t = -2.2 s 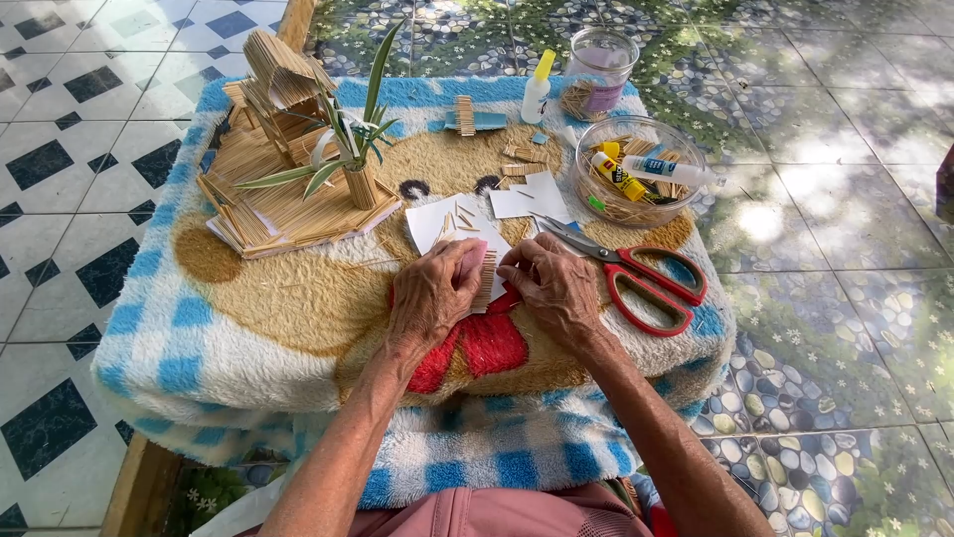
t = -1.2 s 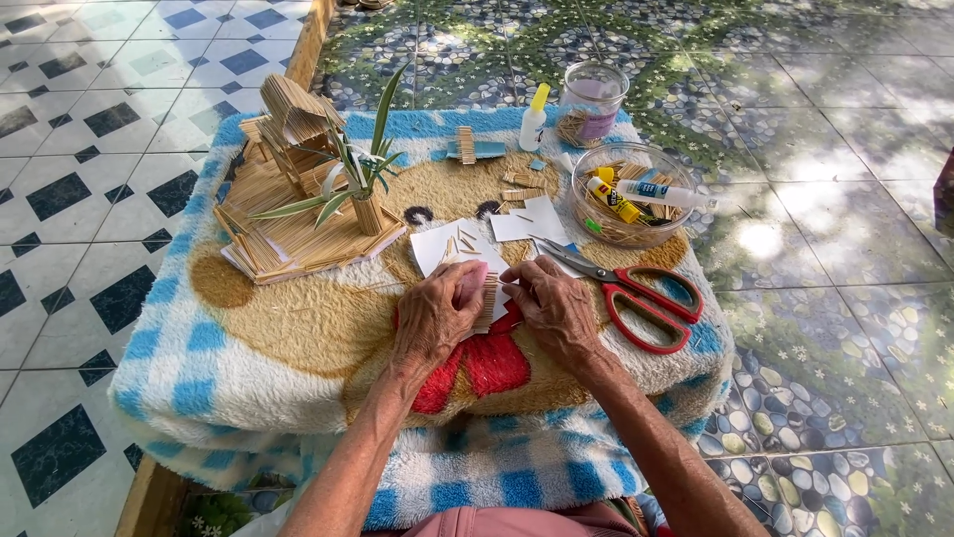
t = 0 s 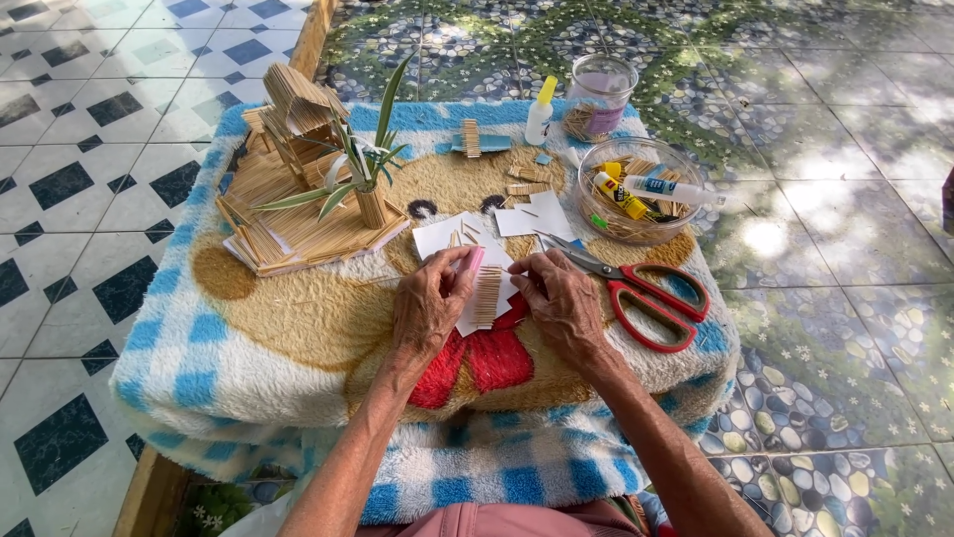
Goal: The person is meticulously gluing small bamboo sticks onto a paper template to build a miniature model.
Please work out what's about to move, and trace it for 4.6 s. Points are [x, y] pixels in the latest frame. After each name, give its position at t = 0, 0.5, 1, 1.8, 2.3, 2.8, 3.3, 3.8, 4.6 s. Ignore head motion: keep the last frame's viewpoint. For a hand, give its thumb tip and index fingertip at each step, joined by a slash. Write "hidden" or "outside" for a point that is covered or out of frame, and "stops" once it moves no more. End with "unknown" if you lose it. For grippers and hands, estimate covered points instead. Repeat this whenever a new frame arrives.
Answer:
left hand: [469, 270]/[469, 253] [471, 265]/[470, 253] [482, 281]/[486, 256] [484, 289]/[487, 272] [482, 284]/[489, 274] [484, 282]/[488, 272] [482, 289]/[485, 276] stops
right hand: [512, 275]/[514, 274] [509, 276]/[513, 273] [511, 276]/[513, 273] [512, 278]/[513, 275] [511, 282]/[513, 279] [515, 271]/[512, 271] [514, 267]/[516, 271] [513, 276]/[512, 275] [492, 255]/[492, 246]

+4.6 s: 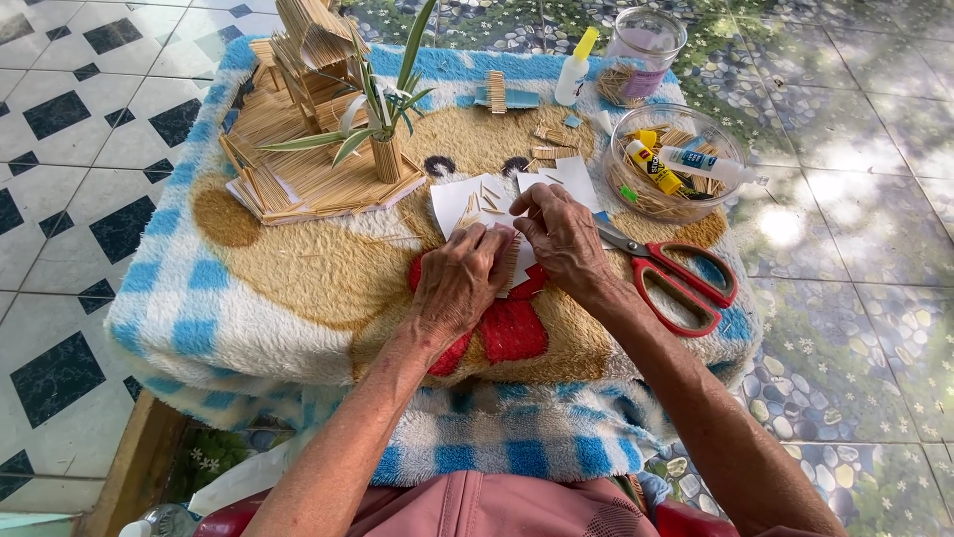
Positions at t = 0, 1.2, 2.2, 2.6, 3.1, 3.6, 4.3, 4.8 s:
right hand: [515, 220]/[516, 211] [510, 206]/[514, 205] [512, 206]/[513, 204] [522, 204]/[522, 202] [524, 203]/[522, 199] [517, 212]/[530, 209] [518, 210]/[530, 207] [511, 219]/[520, 214]

